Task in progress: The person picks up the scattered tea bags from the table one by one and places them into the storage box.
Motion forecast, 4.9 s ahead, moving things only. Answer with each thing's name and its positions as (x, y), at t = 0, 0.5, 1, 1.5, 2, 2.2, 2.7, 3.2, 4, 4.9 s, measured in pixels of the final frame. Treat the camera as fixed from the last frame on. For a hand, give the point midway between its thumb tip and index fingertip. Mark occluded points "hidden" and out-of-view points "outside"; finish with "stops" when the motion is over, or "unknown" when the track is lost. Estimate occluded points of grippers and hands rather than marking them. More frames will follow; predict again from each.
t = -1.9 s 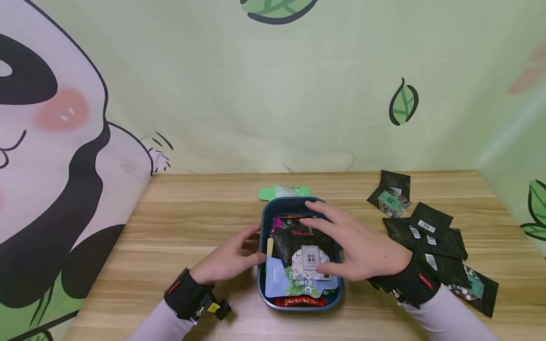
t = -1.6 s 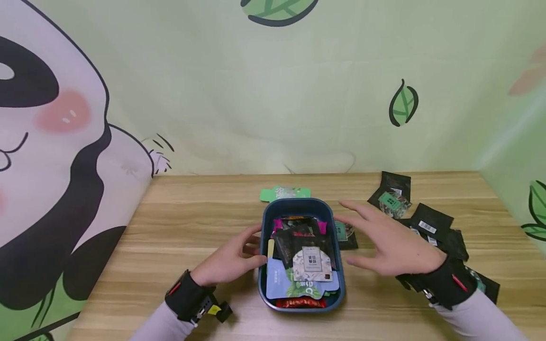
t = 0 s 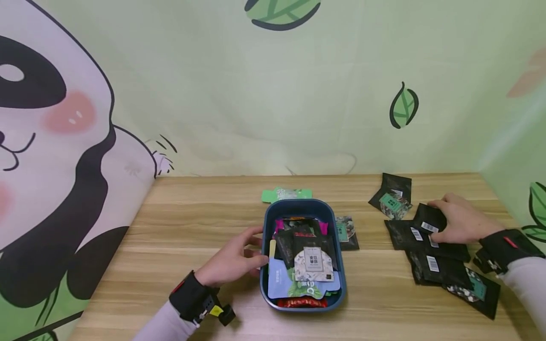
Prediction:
black tea bag with barcode: (430, 220) (430, 220) (413, 210) (347, 216) (305, 242) stops
right hand: (413, 216) (415, 215) (395, 205) (337, 211) (303, 238) (309, 237) (333, 227) (331, 232) (323, 230) (332, 232)

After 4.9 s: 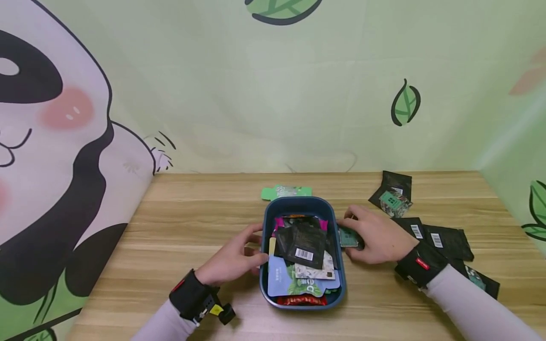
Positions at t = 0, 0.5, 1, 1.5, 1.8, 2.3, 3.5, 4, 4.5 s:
black tea bag with green label and brown pattern: (350, 237) (358, 222) (342, 238) (317, 276) (309, 276) (305, 271) stops
black tea bag with barcode: (410, 227) (410, 227) (410, 227) (410, 227) (410, 227) (410, 227) (404, 231) (398, 235) (385, 237)
right hand: (332, 230) (343, 218) (328, 234) (302, 270) (296, 272) (327, 248) (385, 227) (378, 230) (368, 230)

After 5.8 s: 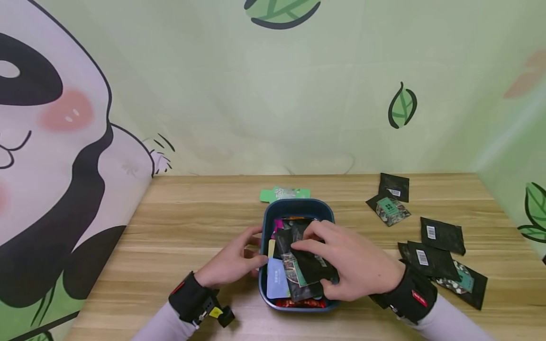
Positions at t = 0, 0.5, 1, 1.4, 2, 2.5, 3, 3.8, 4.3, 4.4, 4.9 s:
black tea bag with barcode: (314, 264) (310, 269) (311, 277) stops
black tea bag with barcode: (442, 235) (442, 235) (442, 235) (442, 235) (442, 235) (441, 234) (429, 228) (339, 228) (312, 244) stops
right hand: (301, 256) (293, 258) (325, 244) (375, 234) (416, 230) (421, 231) (411, 226) (329, 224) (305, 236) (308, 236) (344, 235)

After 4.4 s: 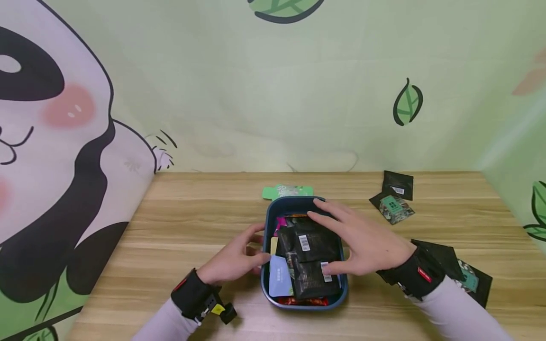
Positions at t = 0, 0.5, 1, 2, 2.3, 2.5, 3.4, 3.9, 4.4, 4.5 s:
black tea bag with barcode: (439, 257) (439, 257) (439, 257) (434, 265) (417, 257) (399, 249) (308, 238) (308, 246) stops
right hand: (311, 235) (347, 233) (385, 243) (403, 256) (389, 250) (375, 244) (294, 236) (322, 237) (372, 245) (381, 249)

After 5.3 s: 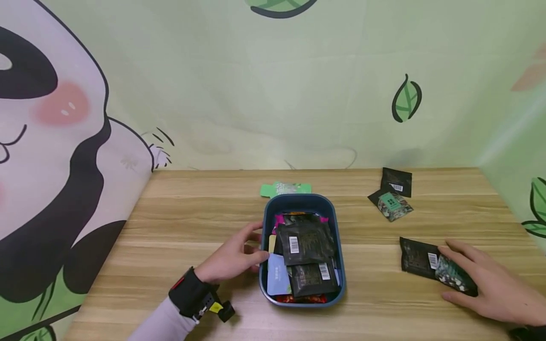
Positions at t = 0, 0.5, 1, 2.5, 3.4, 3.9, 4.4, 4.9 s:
black tea bag with green label and white flowers: (457, 275) (461, 273) (461, 269) (392, 232) (304, 209) (298, 215) stops
right hand: (421, 262) (429, 266) (435, 260) (375, 226) (295, 206) (291, 206) (354, 225) (399, 249)

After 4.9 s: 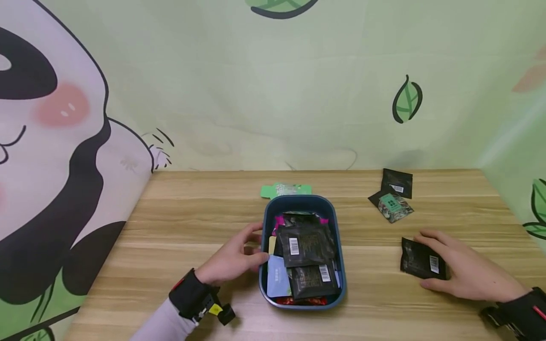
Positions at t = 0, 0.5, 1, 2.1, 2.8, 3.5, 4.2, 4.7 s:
black tea bag with barcode: (423, 260) (423, 259) (416, 257) (324, 218) (303, 219) stops
black tea bag with green label and leaf pattern: (391, 205) (391, 205) (391, 205) (391, 205) (391, 205) (384, 201) (382, 207) (370, 212)
right hand: (400, 251) (400, 250) (399, 250) (312, 215) (297, 205) (368, 196) (368, 204) (355, 207)

